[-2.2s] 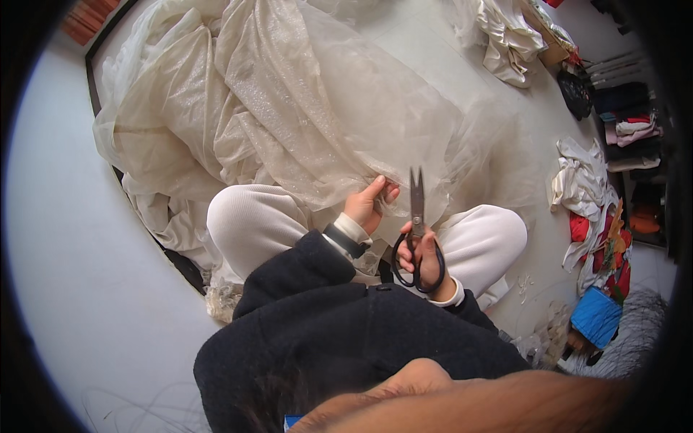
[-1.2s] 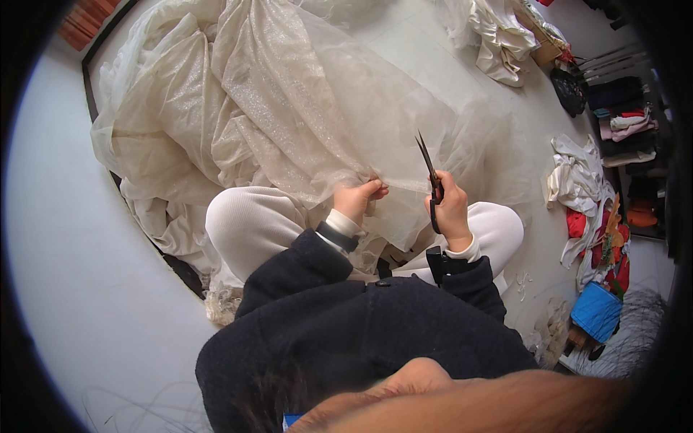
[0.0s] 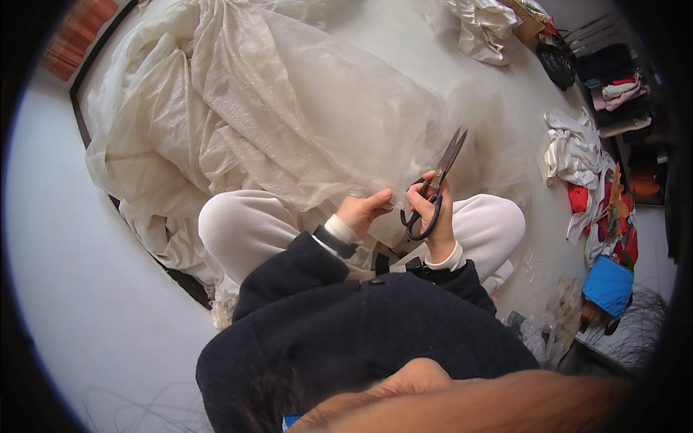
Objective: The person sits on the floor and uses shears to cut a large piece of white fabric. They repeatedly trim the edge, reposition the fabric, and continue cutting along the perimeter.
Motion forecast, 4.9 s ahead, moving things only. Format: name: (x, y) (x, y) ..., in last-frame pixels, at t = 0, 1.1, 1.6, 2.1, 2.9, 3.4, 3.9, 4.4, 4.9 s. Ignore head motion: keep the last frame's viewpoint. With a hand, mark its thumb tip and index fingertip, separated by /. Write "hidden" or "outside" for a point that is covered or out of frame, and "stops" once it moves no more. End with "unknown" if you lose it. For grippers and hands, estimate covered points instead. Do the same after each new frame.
black-handled metal shears: (437, 179) (437, 182) (439, 181) (449, 185) (419, 229) stops
left hand: (386, 192)/(389, 188) (386, 190)/(393, 192) (392, 194)/(395, 194) (397, 190)/(401, 188) (403, 180)/(407, 175) stops
right hand: (412, 193)/(425, 177) (408, 194)/(423, 180) (411, 193)/(425, 177) (434, 189)/(435, 181) (422, 242)/(404, 239) stops

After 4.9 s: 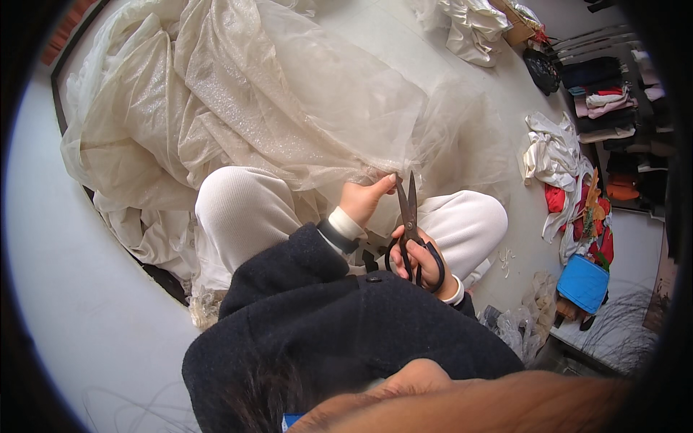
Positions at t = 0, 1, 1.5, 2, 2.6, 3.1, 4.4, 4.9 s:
black-handled metal shears: (410, 227) (414, 226) (413, 227) (416, 219) (437, 174) (436, 167) stops
large sheer white fabric: (271, 97) (269, 98) (269, 98) (269, 97) (276, 94) (278, 97) (291, 101) (300, 103)
left hand: (392, 178)/(395, 173) (392, 178)/(394, 174) (391, 178)/(394, 171) (392, 181)/(394, 176) (386, 183)/(399, 183) (373, 186)/(383, 186) (323, 151)/(337, 146) (376, 169)/(380, 171)
right hand: (409, 240)/(396, 235) (416, 237)/(399, 234) (416, 238)/(398, 236) (408, 230)/(402, 221) (419, 179)/(422, 167) (407, 174)/(420, 160) (409, 173)/(418, 161) (419, 177)/(423, 165)

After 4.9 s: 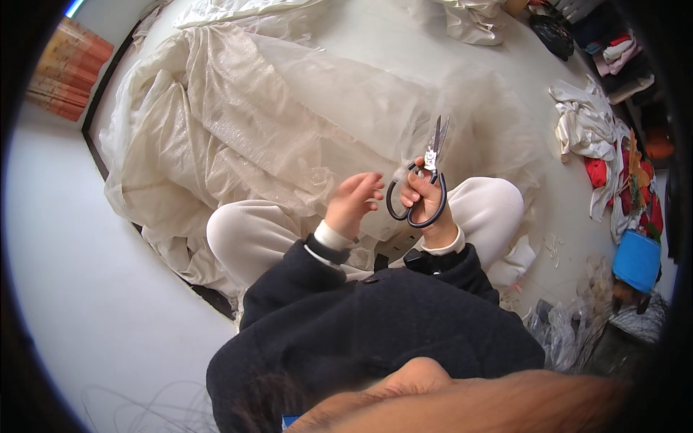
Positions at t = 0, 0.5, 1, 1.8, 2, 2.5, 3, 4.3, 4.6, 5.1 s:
black-handled metal shears: (430, 163) (430, 169) (424, 170) (423, 158) (420, 162) (414, 168) (393, 180) (385, 251) stops
large sheer white fabric: (284, 130) (280, 128) (278, 129) (265, 130) (264, 130) (263, 131) (267, 135) (273, 136) (271, 137) (267, 137)
left hand: (365, 176)/(375, 176) (375, 179)/(375, 183) (368, 177)/(372, 181) (374, 199)/(378, 199) (373, 197)/(380, 195) (373, 204)/(377, 201) (358, 222)/(359, 224) (355, 228)/(355, 238) (354, 228)/(354, 238) (357, 233)/(356, 242)
right hand: (413, 176)/(417, 162) (400, 188)/(413, 167) (404, 185)/(407, 171) (395, 168)/(411, 153) (391, 173)/(406, 158) (381, 183)/(398, 166) (372, 198)/(380, 182) (379, 274)/(385, 252) (381, 274)/(392, 257) (380, 271)/(390, 256)

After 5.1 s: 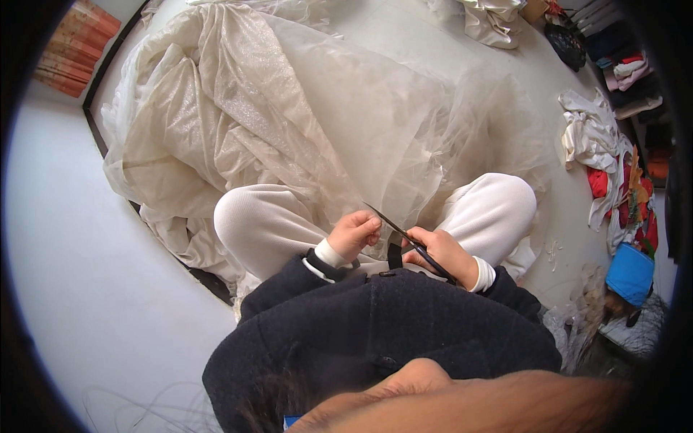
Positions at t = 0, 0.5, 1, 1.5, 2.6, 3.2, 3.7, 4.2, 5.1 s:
black-handled metal shears: (408, 238) (402, 232) (397, 236) (397, 234) (391, 232) (387, 229) (391, 234) (384, 230) (379, 225)
large sheer white fabric: (290, 115) (284, 111) (292, 113) (289, 115) (290, 114) (289, 114) (282, 116) (273, 119) (271, 118)
left hand: (377, 220)/(375, 229) (366, 206)/(361, 199) (368, 215)/(365, 207) (371, 215)/(369, 209) (348, 209)/(352, 185) (331, 192)/(337, 190) (352, 209)/(351, 200) (359, 209)/(356, 207) (352, 208)/(358, 200)
right hand: (402, 259)/(409, 245) (391, 258)/(405, 231) (388, 268)/(400, 232) (387, 264)/(400, 229) (380, 259)/(397, 230) (381, 262)/(399, 229) (388, 259)/(388, 239) (387, 251)/(385, 237) (369, 259)/(385, 221)

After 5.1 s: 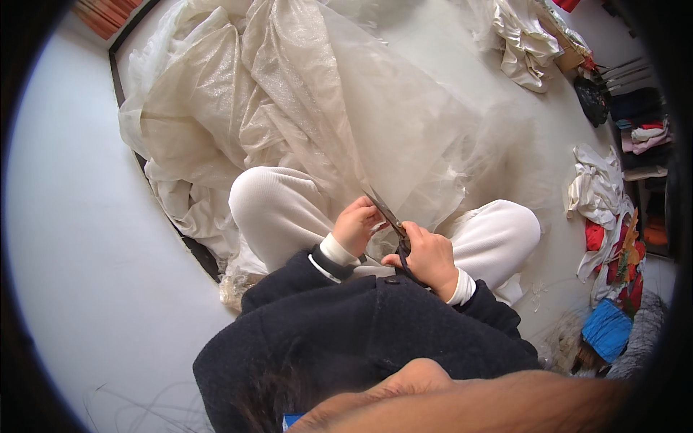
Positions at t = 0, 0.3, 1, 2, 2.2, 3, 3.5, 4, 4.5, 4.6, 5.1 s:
black-handled metal shears: (398, 229) (395, 239) (386, 238) (391, 230) (393, 229) (392, 230) (392, 224) (397, 221) (378, 216) (377, 213) (373, 210)
large sheer white fabric: (316, 102) (325, 100) (334, 102) (330, 104) (331, 104) (339, 105) (337, 104) (338, 102) stops
left hand: (374, 208)/(381, 201) (361, 208)/(368, 202) (359, 201)/(372, 208) (360, 200)/(374, 221) (362, 204)/(380, 216) (355, 203)/(368, 221) (359, 206)/(366, 228) (362, 204)/(372, 221) (335, 166)/(354, 168) (327, 155)/(354, 157) (332, 159)/(349, 157)
right hand: (383, 260)/(404, 227) (380, 260)/(396, 233) (387, 259)/(380, 245) (401, 236)/(381, 244) (406, 236)/(381, 236) (390, 249)/(387, 235) (401, 233)/(385, 239) (407, 236)/(383, 227) (365, 238)/(387, 220) (362, 242)/(387, 222) (359, 243)/(387, 217)

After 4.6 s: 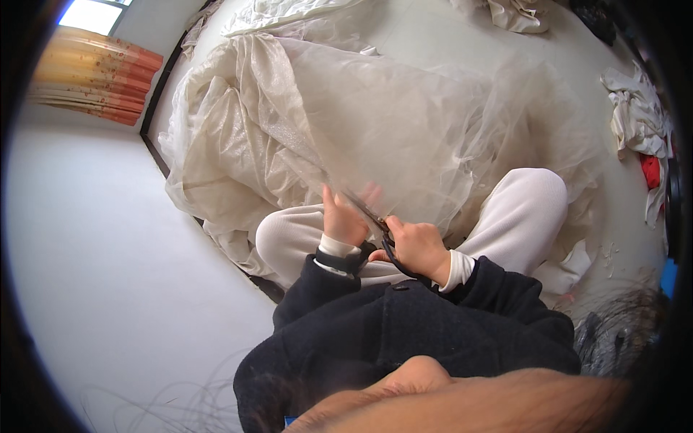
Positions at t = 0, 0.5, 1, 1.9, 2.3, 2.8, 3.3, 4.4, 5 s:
black-handled metal shears: (382, 226) (379, 224) (378, 226) (378, 226) (378, 236) (375, 240) (391, 229) (417, 221) (502, 230)
large sheer white fabric: (323, 133) (326, 132) (321, 134) (308, 138) (301, 140) (295, 144) (284, 152) (291, 128) (307, 135)
left hand: (327, 185)/(358, 177) (334, 186)/(348, 180) (340, 192)/(354, 185) (348, 215)/(352, 206) (363, 231)/(362, 224) (365, 241)/(367, 237) (377, 245)/(380, 241) (317, 148)/(332, 135) (234, 79)/(235, 83)
right hand: (371, 257)/(397, 231) (371, 258)/(395, 227) (373, 259)/(393, 225) (371, 257)/(388, 223) (367, 264)/(383, 236) (364, 269)/(383, 240) (388, 243)/(397, 239) (419, 229)/(414, 216) (509, 240)/(502, 230)

